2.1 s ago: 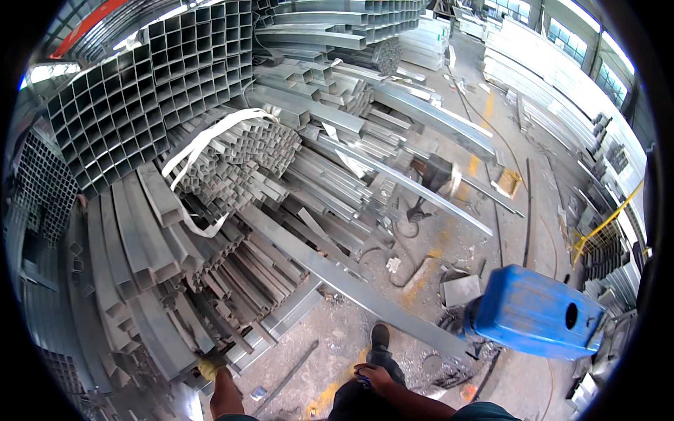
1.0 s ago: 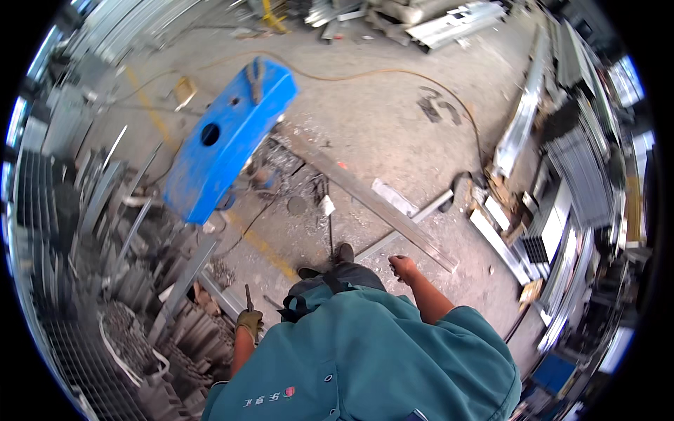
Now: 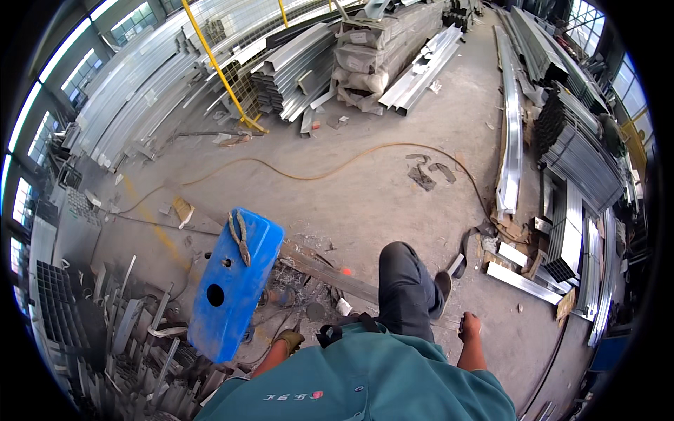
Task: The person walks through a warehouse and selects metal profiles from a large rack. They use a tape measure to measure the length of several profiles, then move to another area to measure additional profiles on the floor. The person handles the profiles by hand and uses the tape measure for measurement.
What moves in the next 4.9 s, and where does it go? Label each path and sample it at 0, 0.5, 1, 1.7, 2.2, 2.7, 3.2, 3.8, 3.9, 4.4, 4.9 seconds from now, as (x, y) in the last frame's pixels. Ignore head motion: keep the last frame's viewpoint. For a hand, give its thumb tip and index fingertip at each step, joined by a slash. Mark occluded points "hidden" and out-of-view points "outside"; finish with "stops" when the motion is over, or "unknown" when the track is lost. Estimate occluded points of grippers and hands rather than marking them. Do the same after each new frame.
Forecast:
metal pliers: (296, 329) (330, 259) (361, 190) (417, 81) (441, 72) (457, 45) (469, 36) (474, 22) (474, 20) hidden hidden
blue tape measure: (462, 325) (460, 265) (467, 164) (503, 154) (507, 85) hidden hidden hidden hidden hidden hidden
left hand: (305, 340)/(304, 340) (335, 305)/(332, 310) (370, 202)/(366, 207) (421, 86)/(418, 88) (443, 75)/(441, 77) (459, 48)/(458, 49) (472, 38)/(471, 39) (476, 26)/(474, 27) (476, 21)/(474, 22) (480, 22)/(479, 24) (482, 13)/(481, 14)
right hand: (467, 315)/(464, 319) (458, 255)/(457, 259) (466, 155)/(462, 158) (503, 151)/(503, 151) (507, 83)/(507, 84) (508, 75)/(507, 76) (510, 63)/(510, 66) (509, 44)/(509, 45) (508, 48)/(508, 50) (506, 25)/(506, 26) (505, 25)/(505, 25)

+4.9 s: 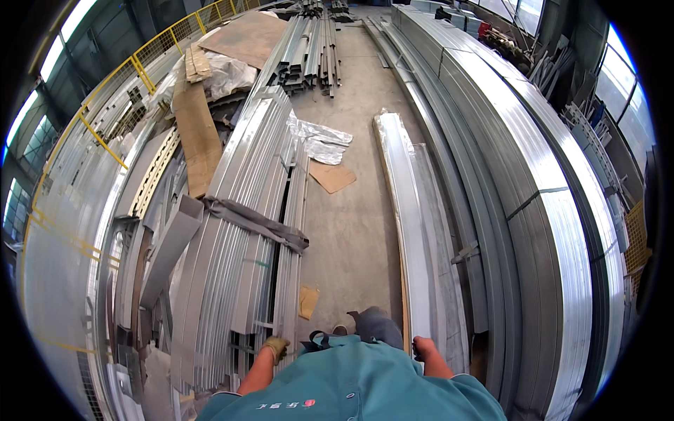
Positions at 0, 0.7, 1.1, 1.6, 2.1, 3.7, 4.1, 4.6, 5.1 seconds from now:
metal pliers: hidden (337, 128) (348, 80) (352, 56) (347, 48) (338, 78) stops
blue tape measure: hidden (368, 124) (350, 74) (348, 50) (340, 39) (326, 78) (329, 83) (338, 91) (338, 95)
left hand: (288, 350)/(285, 352) (341, 120)/(337, 122) (345, 73)/(342, 72) (342, 45)/(344, 41) (342, 36)/(337, 36) (327, 77)/(325, 80) (331, 82)/(324, 85) (337, 91)/(336, 92) (334, 96)/(334, 97)
right hand: (410, 341)/(410, 346) (365, 122)/(361, 125) (351, 71)/(344, 77) (349, 49)/(343, 53) (344, 42)/(339, 46) (334, 81)/(332, 82) (330, 84)/(328, 87) (328, 90)/(326, 91) (328, 95)/(324, 97)

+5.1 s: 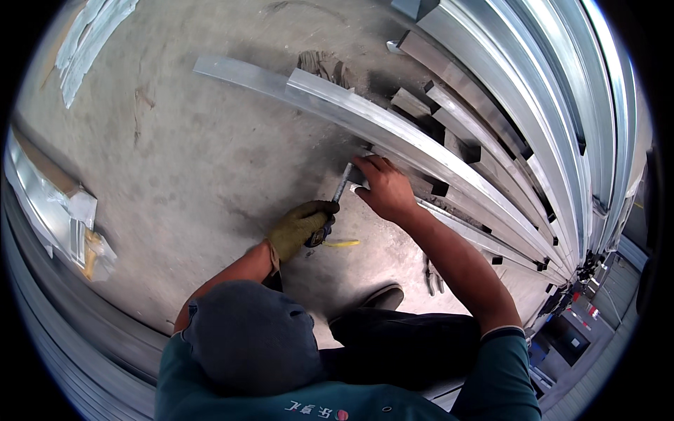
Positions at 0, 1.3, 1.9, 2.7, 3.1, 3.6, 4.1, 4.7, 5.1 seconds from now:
blue tape measure: (319, 232) (353, 253) (365, 268) (348, 260) (340, 256) stops
long square metal tube: (368, 181) (368, 181) (368, 181) (368, 181) (469, 230) (479, 232) (487, 238) (488, 233) (471, 220)
shiny square metal tube: (469, 232) (469, 232) (469, 232) (468, 234) (468, 231) (458, 232) (445, 226) stops
left hand: (327, 215)/(336, 209) (364, 246)/(370, 237) (380, 258)/(382, 245) (328, 252)/(339, 232) (356, 195)/(359, 174) (358, 180)/(362, 162) (365, 202)/(363, 179) (356, 179)/(360, 155) (351, 175)/(361, 153)
right hand: (361, 189)/(358, 159) (405, 219)/(409, 191) (400, 216)/(404, 193) (405, 209)/(405, 196) (391, 209)/(394, 202) (387, 205)/(392, 201) (447, 273)/(440, 253) (458, 367)/(455, 344) (445, 364)/(446, 338)

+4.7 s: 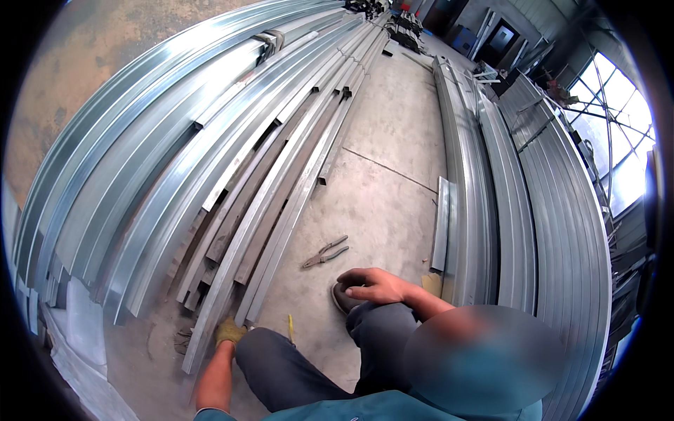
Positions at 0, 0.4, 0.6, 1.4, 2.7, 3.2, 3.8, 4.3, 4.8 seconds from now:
long square metal tube: (290, 205) (282, 219) (285, 221) (272, 256) (280, 252) (247, 304) (229, 360) (248, 298) (238, 344)
left hand: (245, 329)/(234, 321) (247, 327)/(235, 317) (249, 326)/(239, 314) (250, 321)/(245, 317) (249, 327)/(244, 319) (223, 392)/(215, 381) outside (250, 328)/(244, 315) (240, 362)/(238, 355)
right hand: (350, 292)/(342, 281) (342, 307)/(333, 293) (289, 289)/(286, 278) (282, 350)/(284, 347) (273, 286)/(275, 292) (256, 291)/(267, 297) (220, 363)/(234, 365) (219, 382)/(221, 374) (224, 419)/(224, 414)

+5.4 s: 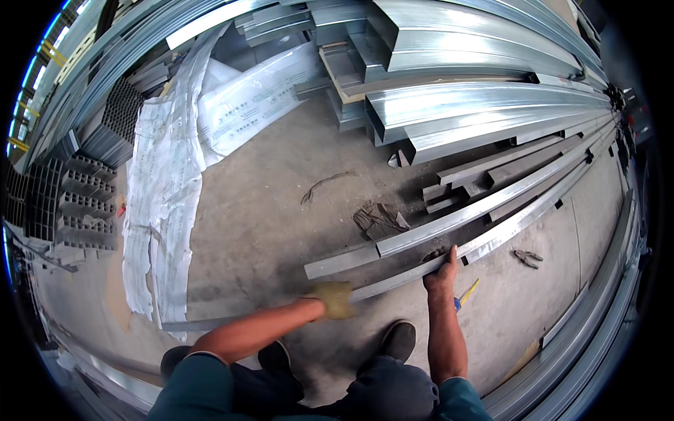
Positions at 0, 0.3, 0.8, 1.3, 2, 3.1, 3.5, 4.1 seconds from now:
long square metal tube: (411, 276) (437, 262) (374, 306) (435, 258) (446, 250) (428, 267) (443, 263) (302, 322)
left hand: (356, 307)/(351, 291) (433, 267)/(433, 258) (357, 318)/(359, 305) (326, 309)/(316, 296) (409, 276)/(400, 264) (346, 316)/(338, 299) (438, 273)/(435, 264) (278, 333)/(286, 322)
right hand: (458, 244)/(445, 246) (465, 239)/(451, 235) (402, 280)/(394, 288) (413, 267)/(403, 269) (421, 254)/(412, 256) (453, 241)/(444, 249) (464, 239)/(457, 242) (344, 300)/(332, 305)

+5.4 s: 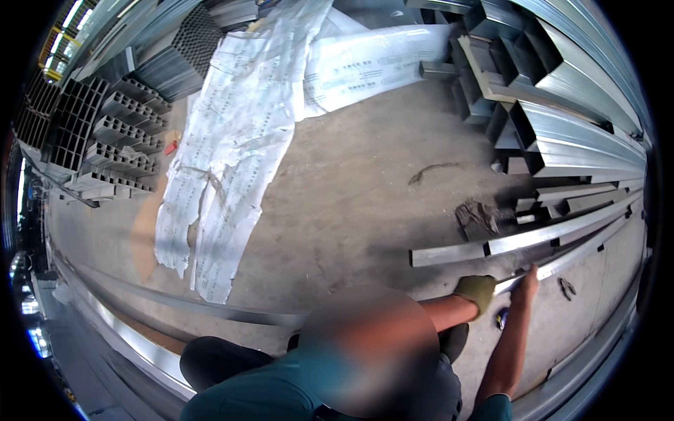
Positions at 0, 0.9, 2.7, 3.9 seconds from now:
long square metal tube: (500, 286) (505, 273) (495, 271) (484, 271)
left hand: (480, 292)/(480, 288) (474, 298)/(471, 272) (328, 304)/(335, 285) (303, 300)/(309, 285)
right hand: (531, 261)/(520, 265) (525, 252)/(518, 256) (454, 268)/(432, 269) (505, 254)/(490, 256)

